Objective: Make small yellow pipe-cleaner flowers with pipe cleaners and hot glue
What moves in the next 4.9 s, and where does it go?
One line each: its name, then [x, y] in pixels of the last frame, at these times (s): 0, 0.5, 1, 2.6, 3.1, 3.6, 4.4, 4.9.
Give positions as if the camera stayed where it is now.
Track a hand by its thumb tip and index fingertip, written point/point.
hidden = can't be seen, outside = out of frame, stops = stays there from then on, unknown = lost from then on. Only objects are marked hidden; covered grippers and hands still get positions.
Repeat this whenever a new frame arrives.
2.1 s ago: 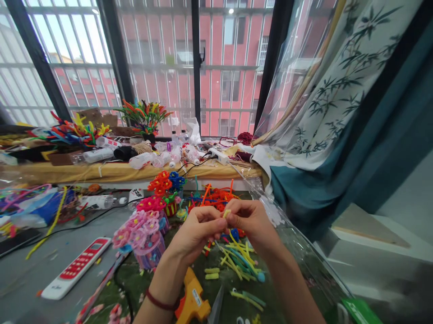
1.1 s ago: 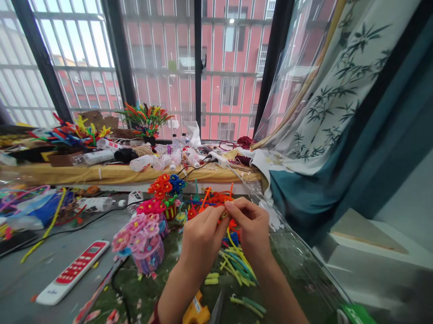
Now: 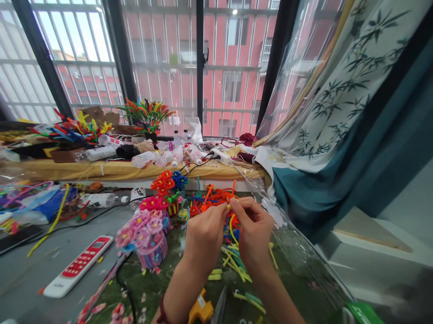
short yellow pipe-cleaner piece: hidden hidden hidden hidden hidden hidden [221, 218] [219, 209]
left hand: [226, 210]/[229, 209] [221, 210]/[225, 215] [225, 204]/[225, 211] [226, 225]/[223, 228] [232, 258]/[228, 248] [224, 229]/[222, 231] [220, 216]/[221, 218] [213, 206]/[214, 209]
right hand: [232, 201]/[232, 213] [230, 202]/[232, 213] [231, 200]/[232, 210] [237, 202]/[239, 216] [232, 200]/[232, 211] [230, 201]/[232, 212] [224, 210]/[225, 220] [228, 215]/[231, 223]

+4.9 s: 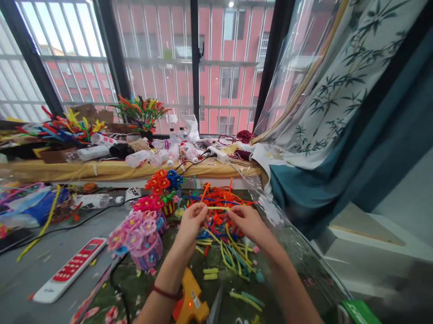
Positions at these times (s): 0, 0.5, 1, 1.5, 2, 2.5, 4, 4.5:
short yellow pipe-cleaner piece: [215, 208] [215, 211] [204, 209] [201, 210] [200, 209] [201, 210] hidden [197, 218]
folded yellow pipe-cleaner petal: [210, 271] [210, 271] [210, 271] [210, 271] [210, 271] [210, 271] hidden [215, 215]
left hand: [209, 205]/[210, 208] [214, 205]/[208, 209] [217, 206]/[214, 204] [215, 204]/[212, 212] [215, 201]/[210, 212] [216, 203]/[211, 214] [236, 260]/[233, 252] [222, 220]/[216, 225]
right hand: [224, 214]/[227, 222] [222, 208]/[225, 215] [222, 208]/[221, 223] [218, 213]/[219, 210] [221, 210]/[217, 212] [220, 211]/[218, 219] [221, 209]/[225, 221] [218, 207]/[218, 219]

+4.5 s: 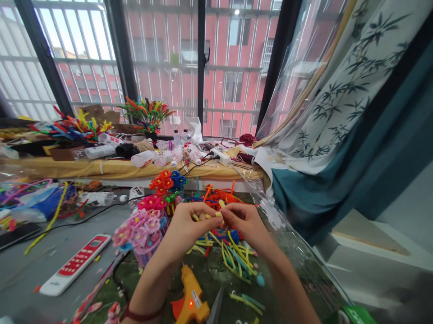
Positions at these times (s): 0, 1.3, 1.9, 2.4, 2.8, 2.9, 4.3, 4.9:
short yellow pipe-cleaner piece: [200, 217] [200, 213] hidden hidden hidden hidden [217, 205] [225, 206]
folded yellow pipe-cleaner petal: [218, 214] [222, 205] [223, 213] [221, 227] [223, 221] [221, 206] [225, 215] [231, 213]
left hand: [225, 220]/[219, 225] [215, 201]/[209, 216] [216, 220]/[213, 229] [220, 232]/[209, 234] [221, 217]/[215, 227] [219, 205]/[216, 217] [202, 197]/[207, 199] [218, 212]/[221, 217]
right hand: [221, 208]/[221, 219] [222, 207]/[220, 216] [222, 217]/[231, 233] [234, 230]/[224, 238] [225, 218]/[226, 234] [230, 207]/[224, 215] [224, 209]/[226, 227] [232, 210]/[227, 226]

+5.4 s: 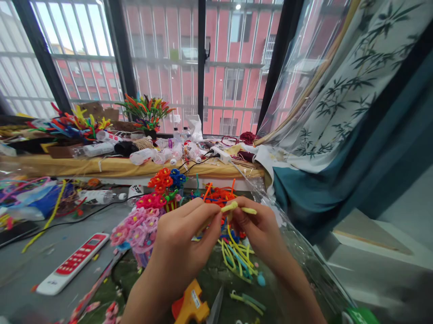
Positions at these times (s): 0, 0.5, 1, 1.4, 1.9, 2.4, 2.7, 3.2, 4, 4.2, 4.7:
short yellow pipe-cleaner piece: [225, 209] [221, 208] [209, 216] [219, 206] [212, 211] [212, 211] [212, 211] [220, 207] [212, 210] hidden hidden
left hand: [219, 215]/[224, 220] [214, 213]/[218, 221] [220, 213]/[221, 221] [226, 207]/[224, 214] [227, 208]/[224, 215] [220, 209]/[224, 214] [220, 208]/[224, 212] [223, 208]/[227, 212] [223, 206]/[226, 209] [221, 206]/[225, 208] [217, 205]/[221, 207]
right hand: [231, 209]/[228, 224] [235, 215]/[224, 220] [231, 213]/[223, 218] [229, 206]/[227, 216] [232, 204]/[228, 215] [232, 206]/[234, 221] [232, 204]/[238, 222] [230, 206]/[239, 223] [230, 203]/[233, 219] [229, 206]/[226, 214] [229, 206]/[223, 215]

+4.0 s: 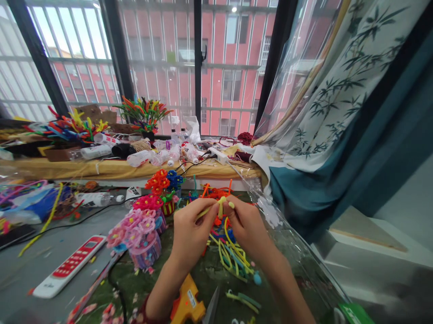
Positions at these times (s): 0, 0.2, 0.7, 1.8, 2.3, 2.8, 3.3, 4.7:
long yellow pipe-cleaner stem: [226, 229] [226, 231] [224, 230] [224, 230] [222, 230] [224, 233] [207, 235] [223, 224]
short yellow pipe-cleaner piece: [206, 211] hidden hidden hidden [203, 211] [204, 205] [204, 200] [194, 202]
folded yellow pipe-cleaner petal: [221, 209] [219, 208] [224, 206] [220, 211] [218, 213] [213, 203] [201, 198] [201, 195]
folded yellow pipe-cleaner petal: hidden hidden hidden [203, 291] [203, 291] [203, 291] [203, 291] [232, 198]
left hand: [217, 207]/[220, 210] [215, 206]/[218, 209] [210, 206]/[214, 208] [212, 208]/[217, 214] [211, 204]/[215, 209] [212, 201]/[211, 207] [203, 196]/[198, 206] [215, 205]/[210, 192]
right hand: [223, 204]/[227, 219] [223, 207]/[220, 215] [222, 206]/[217, 215] [223, 210]/[214, 213] [220, 210]/[209, 210] [218, 205]/[210, 207] [207, 229]/[211, 243] [231, 201]/[244, 215]

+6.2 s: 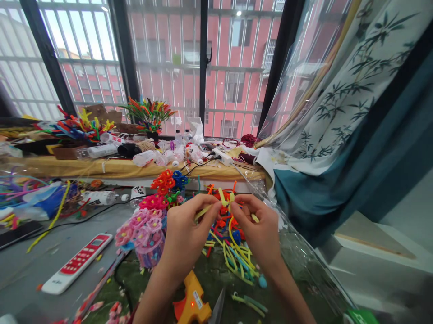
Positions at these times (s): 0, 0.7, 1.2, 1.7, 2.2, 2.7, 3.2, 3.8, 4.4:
long yellow pipe-cleaner stem: [230, 228] [229, 232] [230, 232] [229, 234] [229, 235] [228, 232] [230, 236] [231, 238] [231, 232]
folded yellow pipe-cleaner petal: [222, 196] [222, 201] [222, 204] [220, 205] [217, 208] [218, 210] [216, 206] [219, 213] [227, 211]
folded yellow pipe-cleaner petal: [231, 200] [225, 202] [225, 204] [223, 205] [219, 209] [220, 212] [218, 207] [221, 215] [229, 213]
left hand: [221, 207]/[223, 212] [220, 203]/[218, 215] [221, 203]/[216, 220] [221, 202]/[217, 221] [216, 207]/[216, 215] [217, 203]/[214, 212] [215, 204]/[214, 211] [217, 209]/[215, 218] [224, 211]/[224, 221]
right hand: [232, 204]/[231, 207] [227, 208]/[226, 208] [229, 209]/[227, 209] [227, 211]/[223, 208] [220, 212]/[220, 215] [222, 215]/[222, 234] [222, 219]/[217, 216] [224, 220]/[219, 210] [226, 206]/[226, 196]

